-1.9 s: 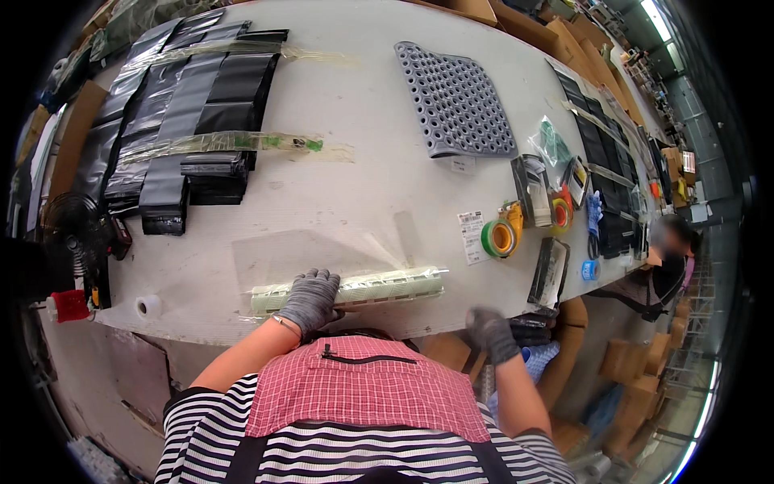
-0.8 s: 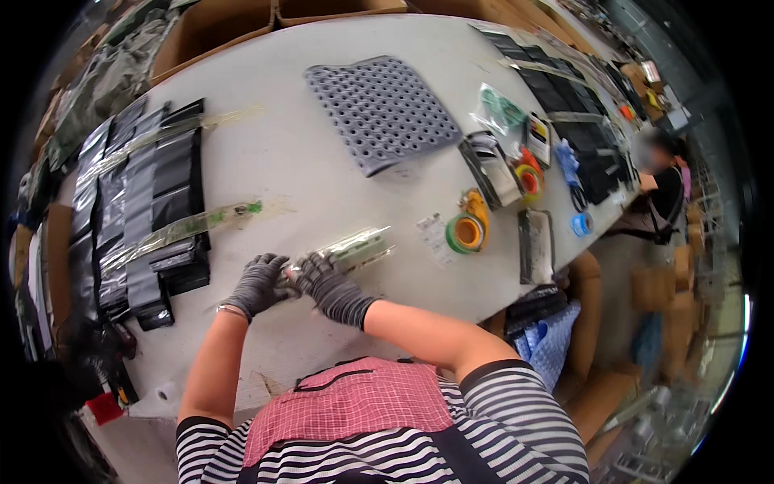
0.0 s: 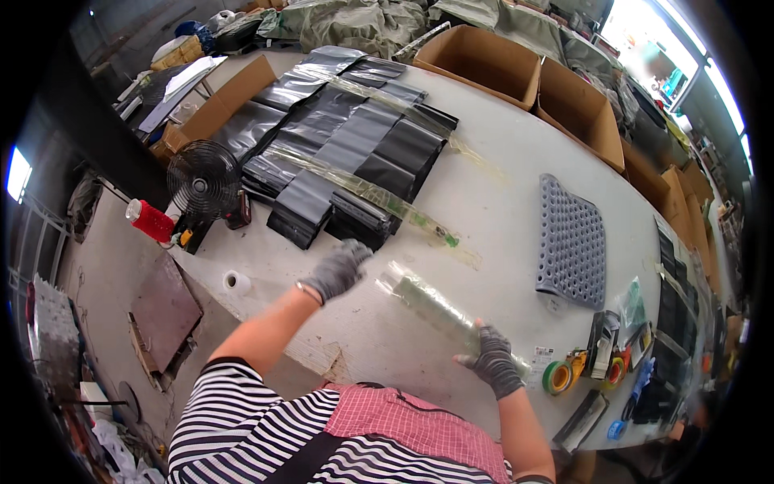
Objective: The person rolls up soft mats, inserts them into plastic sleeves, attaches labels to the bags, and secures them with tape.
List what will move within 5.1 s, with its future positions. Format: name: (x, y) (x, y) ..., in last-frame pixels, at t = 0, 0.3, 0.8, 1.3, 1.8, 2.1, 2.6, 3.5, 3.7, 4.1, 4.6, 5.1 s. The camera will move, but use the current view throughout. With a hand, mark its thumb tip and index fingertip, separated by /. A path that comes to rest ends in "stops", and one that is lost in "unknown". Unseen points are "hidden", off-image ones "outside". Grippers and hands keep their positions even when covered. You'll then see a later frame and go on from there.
clear soft mat roll: (447, 317) (453, 299) (464, 310) (464, 310) (462, 308) (470, 299) (432, 363) (435, 376) (431, 360) (419, 359) (443, 372) hidden
black plastic sleeve bag: (397, 172) (402, 165) (400, 173) (400, 170) (403, 173) (405, 203) (394, 254) (399, 267) (399, 262) (400, 260) (454, 301) (471, 288)
left hand: (364, 276)/(370, 253) (363, 202)/(364, 197) (362, 216)/(364, 208) (365, 209)/(365, 208) (372, 219)/(377, 216) (414, 226)/(417, 220) (407, 330)/(409, 325) (394, 324)/(390, 318) (398, 317)/(399, 311) (396, 312)/(397, 308) (430, 368)/(431, 361) (419, 338)/(420, 335)
right hand: (460, 356)/(484, 319) (466, 355)/(488, 329) (466, 365)/(494, 346) (465, 363)/(492, 344) (465, 363)/(495, 338) (470, 357)/(493, 340) (439, 416)/(467, 383) (433, 409)/(456, 376) (417, 377)/(444, 349) (437, 315)/(438, 313) (459, 381)/(458, 387) (448, 365)/(446, 363)

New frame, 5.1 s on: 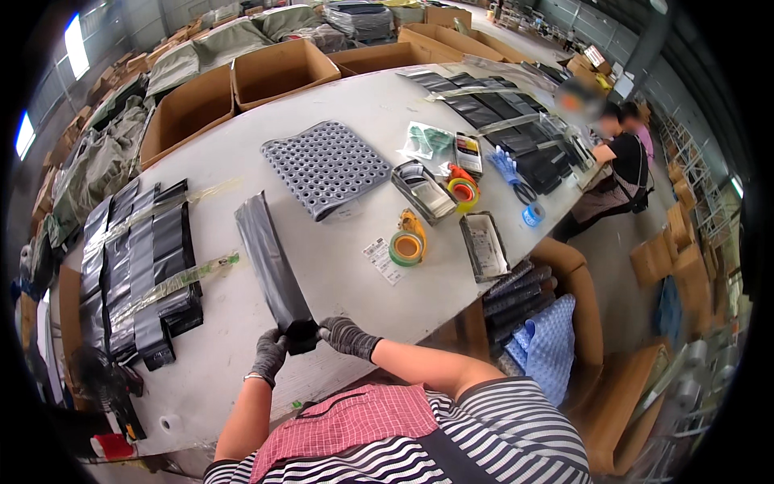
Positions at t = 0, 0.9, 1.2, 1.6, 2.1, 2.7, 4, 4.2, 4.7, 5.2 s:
black plastic sleeve bag: (273, 272) (269, 281) (264, 283) (263, 289) (258, 293) (257, 293) (258, 296) (263, 294) (272, 285) (280, 276)
metal tray with white cards: (485, 246) (485, 246) (484, 240) (495, 231) (480, 257) stops
metal tray with black and white cards: (423, 191) (423, 191) (423, 191) (423, 191) (424, 187) (495, 157) (504, 193) stops
metal tray with red and yellow cards: (468, 155) (468, 155) (468, 155) (468, 155) (468, 155) (468, 155) (430, 165) (422, 192) stops
left hand: (286, 338)/(288, 335) (295, 346)/(291, 342) (289, 352)/(287, 346) (286, 360)/(285, 354) (286, 364)/(285, 358) (278, 353)/(287, 350) (292, 368)/(286, 366) (296, 365)/(288, 362) (301, 356)/(292, 352) (296, 343)/(290, 338)
right hand: (319, 332)/(321, 332) (377, 318)/(374, 313) (473, 262)/(476, 249) (483, 248)/(486, 237) (432, 223)/(437, 217) (493, 191)/(501, 192) (454, 201)/(453, 195) (444, 225)/(442, 225) (437, 213)/(439, 213) (435, 191)/(436, 194)

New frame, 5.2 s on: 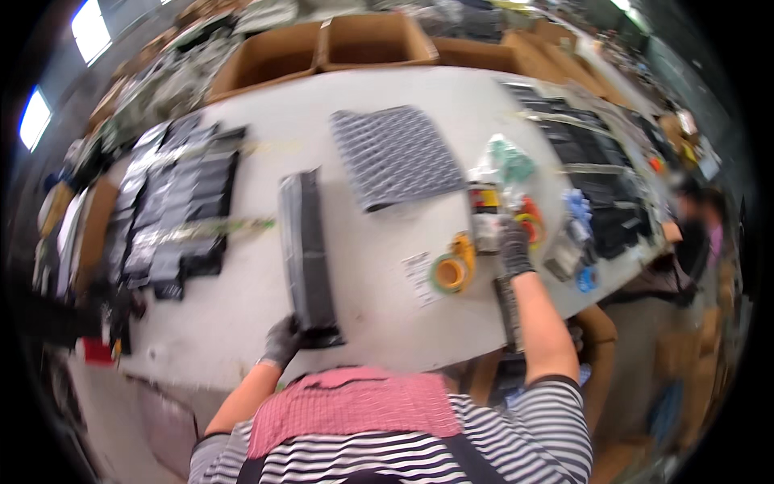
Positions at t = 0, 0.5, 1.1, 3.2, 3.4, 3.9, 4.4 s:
small white paper card: hidden (329, 346) (314, 331) hidden hidden hidden hidden
left hand: (303, 328)/(298, 320) (313, 329)/(312, 324) (304, 328)/(306, 314) (298, 339)/(309, 334) (301, 337)/(303, 330) (302, 325)/(293, 323) (327, 325)/(326, 301)
right hand: (495, 222)/(495, 224) (328, 343)/(331, 345) (313, 329)/(314, 327) (346, 340)/(334, 330) (341, 335)/(336, 330) (335, 324)/(343, 322) (415, 297)/(430, 289)

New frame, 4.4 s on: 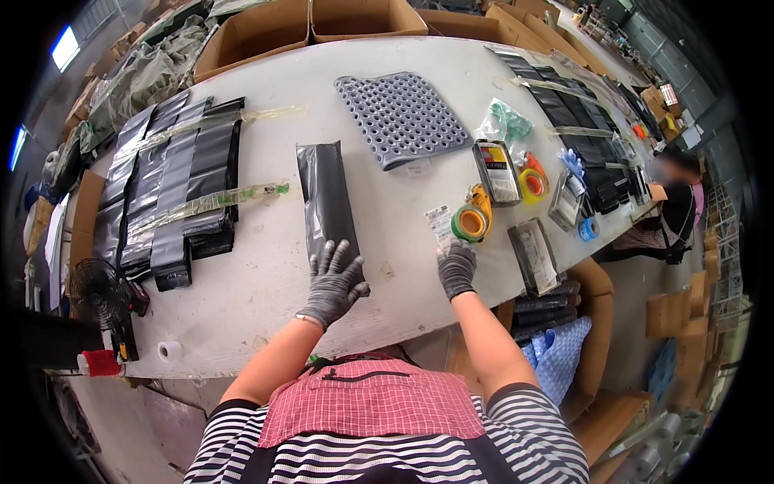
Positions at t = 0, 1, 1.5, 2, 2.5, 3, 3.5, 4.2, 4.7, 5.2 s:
black plastic sleeve bag: (329, 215) (322, 216) (322, 216) (322, 216) (322, 216) (322, 216) (322, 216) (316, 220) (305, 231) (302, 240)
white shipping label: (443, 230) (316, 278) (332, 287) (351, 312) (355, 295) (334, 208) (334, 210) (315, 216) (305, 228) (302, 233)
yellow tape dispenser with green tape: (472, 218) (472, 218) (472, 218) (472, 218) (472, 218) (472, 218) (472, 218) (472, 218) (459, 224) (398, 307)
left hand: (359, 284)/(357, 259) (332, 281)/(345, 281) (324, 275)/(319, 260) (359, 299)/(364, 304) (364, 292)/(367, 296) (313, 226)/(315, 218) (334, 241)/(341, 226) (325, 229)/(308, 185) (318, 246)/(299, 203) (361, 290)/(376, 305)
right hand: (439, 250)/(452, 242) (383, 302)/(377, 301) (385, 302)/(381, 302) (375, 311)/(376, 308) (374, 299)/(376, 297) (482, 335)/(487, 337) (441, 392)/(451, 392) (476, 277)/(487, 276) (461, 233)/(464, 230) (412, 320)/(427, 292)

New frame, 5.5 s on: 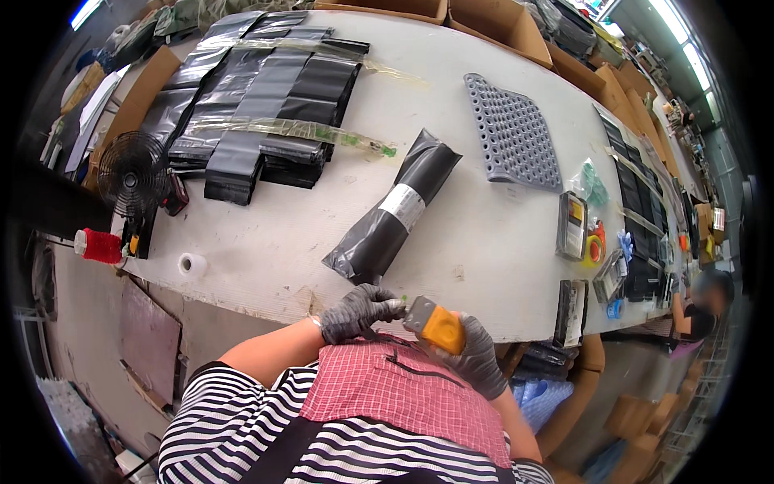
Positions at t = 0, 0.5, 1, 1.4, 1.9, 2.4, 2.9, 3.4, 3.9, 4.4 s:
black plastic sleeve bag: (397, 212) (397, 212) (377, 188) (374, 182) (369, 172) (359, 175) (355, 162) (494, 235) outside outside
white shipping label: (403, 206) (403, 206) (375, 173) (378, 172) (381, 171) (370, 170) (355, 160) (487, 239) outside hidden
yellow tape dispenser with green tape: (437, 327) (440, 321) (376, 262) (403, 292) (385, 262) (378, 257) (455, 257) (470, 275) stops
left hand: (404, 306)/(400, 315) (325, 245)/(324, 233) (328, 247)/(324, 219) (340, 253)/(327, 212) (340, 258)/(352, 234) (328, 248)/(339, 231) (338, 226)/(327, 183) (427, 316)/(440, 269) (496, 350)/(506, 334) (475, 367)/(483, 357)
right hand: (432, 350)/(451, 317) (443, 338)/(459, 311) (384, 280)/(396, 244) (409, 314)/(420, 277) (397, 286)/(402, 243) (371, 257)/(379, 245) (460, 249)/(462, 241) (443, 291)/(438, 267) outside/(582, 481) (532, 443)/(529, 440)

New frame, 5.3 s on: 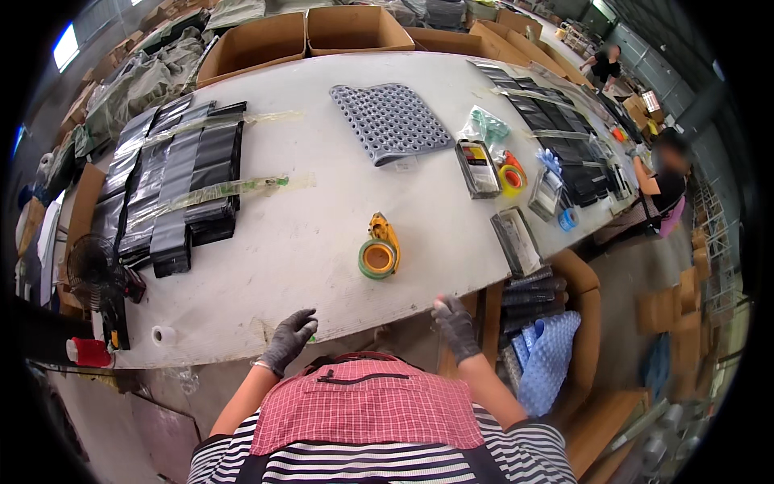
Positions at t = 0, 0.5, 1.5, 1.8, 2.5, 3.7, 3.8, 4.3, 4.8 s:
yellow tape dispenser with green tape: (380, 250) (437, 246) (471, 217) stops
gray perforated bath mat: (389, 121) (389, 121) (345, 162) (347, 166) (337, 158) (310, 184) (316, 182) (309, 189) (309, 189)
white shipping label: (405, 162) (405, 162) hidden hidden hidden (377, 161) (379, 162) (415, 167) (426, 168)
left hand: (317, 326)/(314, 310) (389, 257)/(386, 248) (363, 208)/(362, 200) (335, 170)/(334, 153) (273, 113)/(278, 119) (367, 201)/(360, 174) (366, 196)/(362, 173) (359, 183)/(358, 168) (415, 206)/(422, 190)
right hand: (432, 304)/(435, 296) (442, 254)/(448, 243) (405, 179)/(413, 171) (418, 182)/(423, 177) (420, 187)/(421, 180) (380, 168)/(378, 159) (380, 168)/(381, 161) (428, 193)/(431, 186) (480, 210)/(480, 205)

